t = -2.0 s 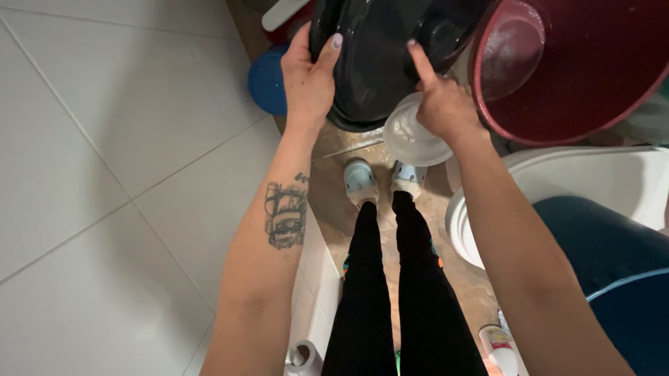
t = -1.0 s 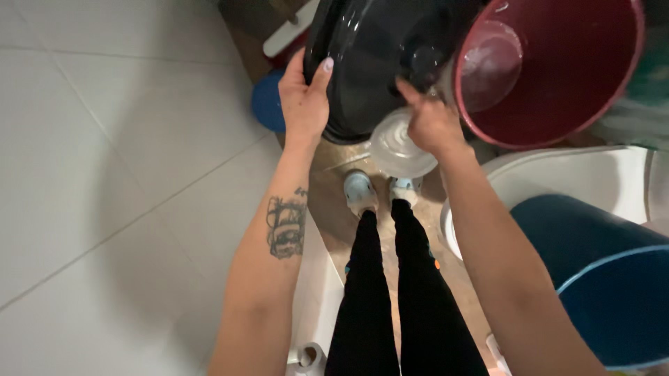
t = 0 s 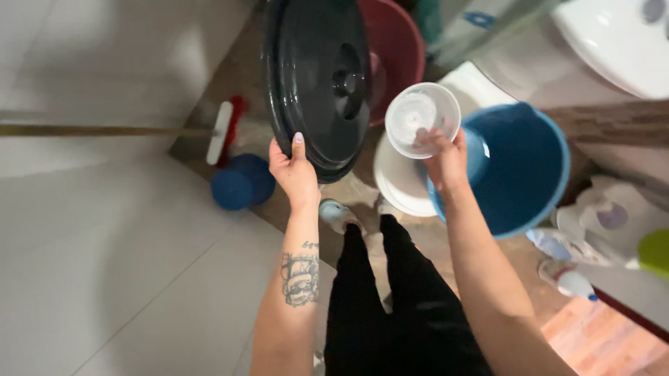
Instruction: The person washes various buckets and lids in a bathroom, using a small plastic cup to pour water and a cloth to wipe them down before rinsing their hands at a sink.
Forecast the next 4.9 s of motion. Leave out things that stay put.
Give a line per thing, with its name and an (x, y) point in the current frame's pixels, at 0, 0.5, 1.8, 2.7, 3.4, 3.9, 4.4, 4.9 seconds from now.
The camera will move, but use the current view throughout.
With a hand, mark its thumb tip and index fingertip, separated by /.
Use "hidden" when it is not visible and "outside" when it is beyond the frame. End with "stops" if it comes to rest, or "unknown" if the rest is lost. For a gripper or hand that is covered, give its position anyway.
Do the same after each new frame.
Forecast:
black round plastic lid: (319, 78) (399, 80) (362, 59) (340, 49) (327, 28) (348, 36) (333, 30) (352, 58)
clear plastic cup: (422, 120) (464, 162) (470, 126) outside outside outside outside (401, 23)
left hand: (298, 134)/(292, 127) (390, 144)/(376, 140) (353, 113)/(342, 109) (337, 85)/(324, 68) (324, 26)/(312, 17) (313, 49)/(307, 44) (308, 44)/(300, 39) (338, 69)/(345, 51)
right hand: (435, 137)/(445, 118) (464, 171)/(496, 168) (486, 148)/(499, 114) (395, 6)/outside (380, 10)/outside (403, 2)/outside (439, 6)/outside (428, 29)/(407, 18)

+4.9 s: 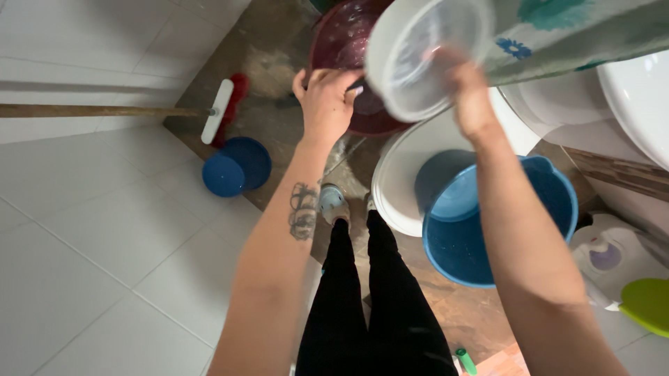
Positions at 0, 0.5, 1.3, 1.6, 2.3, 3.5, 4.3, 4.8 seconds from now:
black round plastic lid: (368, 84) (345, 96) (346, 72) (370, 84) (397, 110) (392, 92) (373, 76) (366, 76)
clear plastic cup: (429, 54) (403, 99) (422, 120) (528, 172) (456, 196) (479, 164) (392, 17) (379, 23)
left hand: (351, 93)/(361, 75) (345, 110)/(345, 95) (331, 107)/(311, 79) (345, 124)/(334, 88) (364, 158)/(367, 119) (353, 145)/(357, 109) (344, 115)/(336, 78) (334, 118)/(328, 80)
right hand: (458, 69)/(436, 49) (415, 125)/(401, 107) (440, 144)/(437, 121) (523, 200)/(546, 182) (438, 215)/(472, 210) (478, 201)/(519, 168) (414, 9)/outside unknown

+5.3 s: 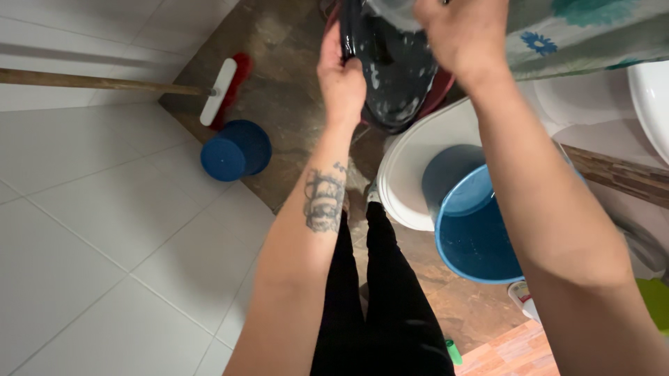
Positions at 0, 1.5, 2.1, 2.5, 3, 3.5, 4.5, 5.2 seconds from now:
black round plastic lid: (389, 50) (402, 35) (436, 80) (461, 103) (466, 111) (450, 101) (386, 24) (381, 31)
clear plastic cup: (408, 10) (486, 36) (548, 186) (493, 200) (456, 184) (457, 177) (459, 76) (482, 9)
left hand: (355, 64)/(346, 18) (368, 70)/(374, 21) (387, 128)/(396, 89) (410, 149)/(425, 112) (413, 151)/(427, 116) (396, 144)/(403, 108) (341, 70)/(324, 24) (341, 79)/(324, 33)
right hand: (424, 9)/outside (514, 66)/(528, 19) (540, 205)/(586, 204) (475, 203)/(516, 206) (442, 187)/(474, 196) (465, 193)/(468, 191) (458, 86)/(503, 56) (470, 19)/outside

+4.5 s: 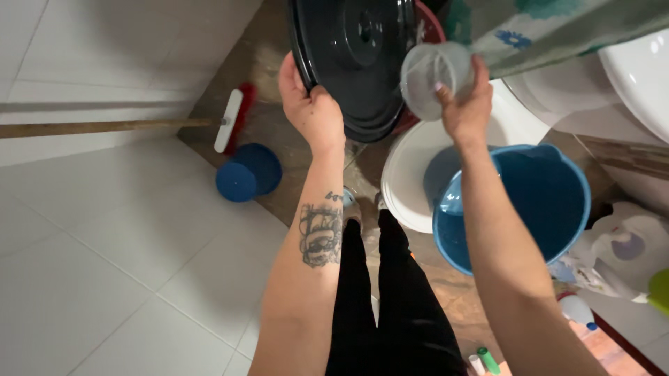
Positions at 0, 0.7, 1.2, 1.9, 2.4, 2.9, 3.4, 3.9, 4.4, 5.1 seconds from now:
black round plastic lid: (353, 44) (360, 52) (370, 55) (368, 42) (392, 64) (316, 127) (294, 178) (268, 142) (258, 129) (275, 97)
clear plastic cup: (437, 79) (448, 16) (459, 14) (476, 11) (505, 8) (317, 92) (256, 170) (274, 131) (318, 131) (346, 111)
left hand: (319, 89)/(298, 52) (321, 97)/(299, 59) (328, 94)/(308, 56) (333, 101)/(330, 56) (350, 108)/(370, 75) (298, 193)/(301, 175) (290, 224)/(267, 201) (260, 219)/(226, 204) (246, 195)/(217, 178) (266, 139)/(238, 124)
right hand: (438, 89)/(477, 56) (439, 27)/outside (409, 3)/outside (468, 33)/outside (502, 21)/(458, 20) (328, 110)/(321, 103) (278, 170)/(262, 148) (285, 152)/(280, 121) (331, 149)/(332, 124) (362, 125)/(362, 120)

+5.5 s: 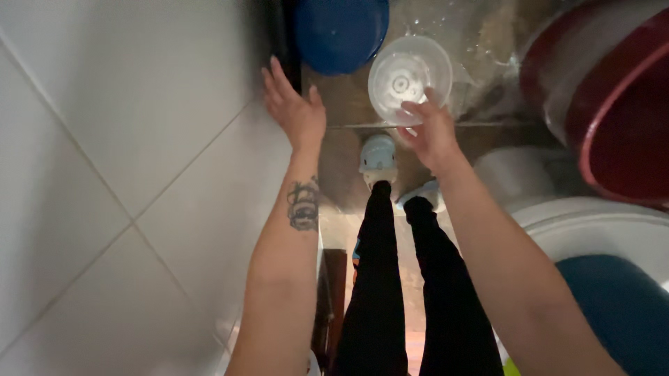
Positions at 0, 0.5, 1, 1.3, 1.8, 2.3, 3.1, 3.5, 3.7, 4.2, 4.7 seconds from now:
clear plastic cup: (410, 80) (423, 96) (449, 127) (522, 175) (478, 154) (506, 152) hidden hidden hidden hidden hidden
large red bucket: (606, 96) (606, 96) (606, 96) (606, 96) (606, 96) (606, 96) (406, 59) (392, 54) (379, 57) (353, 46) (333, 40)
left hand: (313, 89)/(272, 59) (344, 118)/(320, 88) (397, 128)/(391, 113) (471, 155)/(460, 139) (453, 164)/(444, 151) (373, 136)/(369, 129) (347, 119)/(343, 113) (345, 74)/(334, 72) (327, 85)/(321, 81) (309, 80)/(303, 75) (308, 66)/(295, 63)
right hand: (417, 105)/(426, 89) (423, 120)/(437, 103) (450, 148)/(463, 129) (502, 188)/(506, 178) (471, 171)/(469, 172) (393, 108)/(406, 87) (382, 102)/(378, 94) (379, 112)/(371, 102) (374, 116)/(366, 108) (362, 117)/(355, 110) (337, 107)/(330, 99)

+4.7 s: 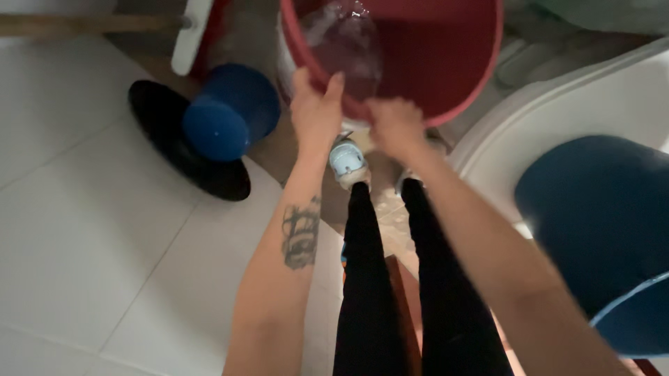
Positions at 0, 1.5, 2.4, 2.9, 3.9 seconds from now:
large red bucket: (387, 54) (345, 82) (369, 40) (384, 23) (360, 36)
left hand: (337, 77)/(317, 71) (430, 34)/outside (400, 33)/(323, 30) (345, 104)/(300, 88) (351, 137)/(323, 119)
right hand: (380, 128)/(368, 113) (446, 62)/(427, 63) (400, 94)/(393, 87) (367, 127)/(358, 115) (409, 133)/(411, 114)

